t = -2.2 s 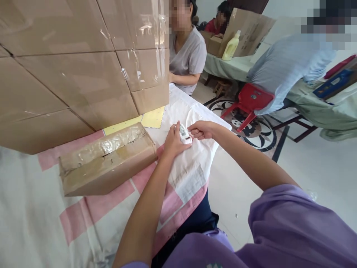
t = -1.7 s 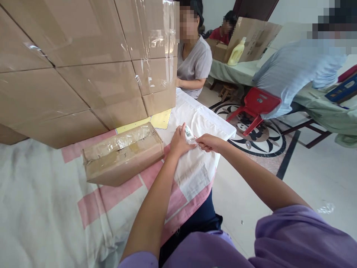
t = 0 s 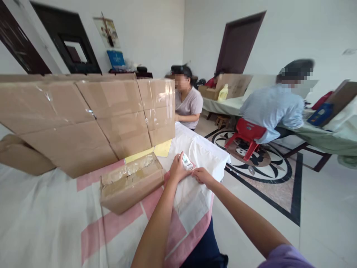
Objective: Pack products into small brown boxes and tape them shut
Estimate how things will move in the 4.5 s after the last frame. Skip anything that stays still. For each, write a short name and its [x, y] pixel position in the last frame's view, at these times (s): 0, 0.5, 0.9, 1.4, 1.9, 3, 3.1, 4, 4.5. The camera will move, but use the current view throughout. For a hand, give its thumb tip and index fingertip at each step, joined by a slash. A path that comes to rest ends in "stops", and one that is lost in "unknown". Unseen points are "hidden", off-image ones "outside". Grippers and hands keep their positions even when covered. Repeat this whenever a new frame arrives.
small brown cardboard box: [132, 183] [132, 183] [132, 183] [133, 178] [136, 174] [132, 176] [132, 176] [185, 147] [190, 126]
left hand: [192, 170]/[183, 151] [182, 183]/[185, 183] [129, 192]/[135, 191] [111, 178]/[103, 187] [110, 179]/[105, 185] [108, 179]/[107, 173] [105, 182]/[108, 177] [121, 183]/[125, 179] [132, 189]/[129, 201]
right hand: [191, 170]/[193, 174] [183, 186]/[182, 192] [179, 173]/[176, 173] [151, 156]/[144, 152] [152, 155]/[146, 152] [153, 157]/[146, 152] [153, 156]/[146, 151] [201, 159]/[207, 139] [188, 136]/[203, 125]

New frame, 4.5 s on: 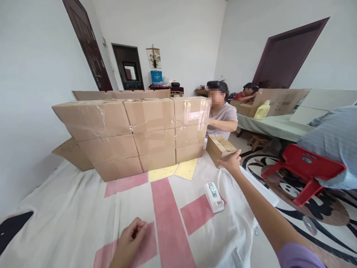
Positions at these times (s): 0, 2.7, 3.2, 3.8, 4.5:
small brown cardboard box: [221, 150] [210, 145] stops
small brown cardboard box: [74, 154] hidden hidden [136, 219] [134, 236]
white product packet with red print: hidden outside [118, 201] [141, 222] hidden
right hand: [217, 161]/[237, 151] [141, 254]/outside [124, 195]/[127, 198] [176, 183]/[175, 179] [164, 199]/[164, 184]

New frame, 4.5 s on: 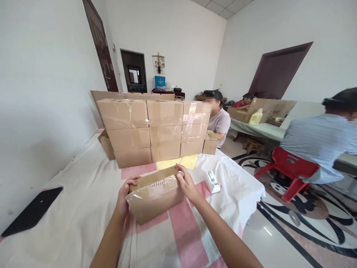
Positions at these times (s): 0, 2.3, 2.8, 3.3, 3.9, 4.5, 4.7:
small brown cardboard box: [156, 195] [158, 184] stops
right hand: [176, 173]/[175, 165] [211, 181]/[217, 182] [212, 179]/[216, 181] [215, 185]/[219, 192] [219, 191]/[222, 197] [194, 201]/[189, 194] [181, 176]/[175, 166]

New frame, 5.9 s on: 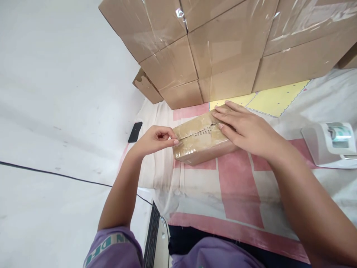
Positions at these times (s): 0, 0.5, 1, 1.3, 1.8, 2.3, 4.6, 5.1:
small brown cardboard box: [202, 138] [203, 138] [203, 139] [203, 140] [205, 140] [206, 141] outside outside
left hand: [180, 143]/[172, 145] [178, 141]/[172, 143] [177, 141]/[172, 146] [178, 141]/[173, 146] [179, 140]/[164, 138] [180, 134]/[166, 137] unknown
right hand: [222, 126]/[209, 116] [222, 127]/[209, 118] [222, 128]/[208, 117] [221, 127]/[208, 119] [222, 128]/[209, 121] [222, 128]/[209, 122] outside outside

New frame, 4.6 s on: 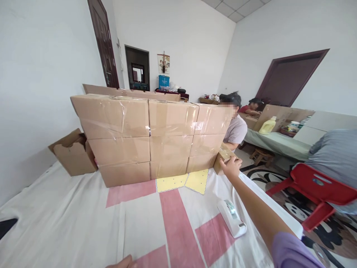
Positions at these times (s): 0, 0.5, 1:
right hand: [221, 159]/[231, 158] [220, 150]/[229, 149] [134, 201]/[136, 199]

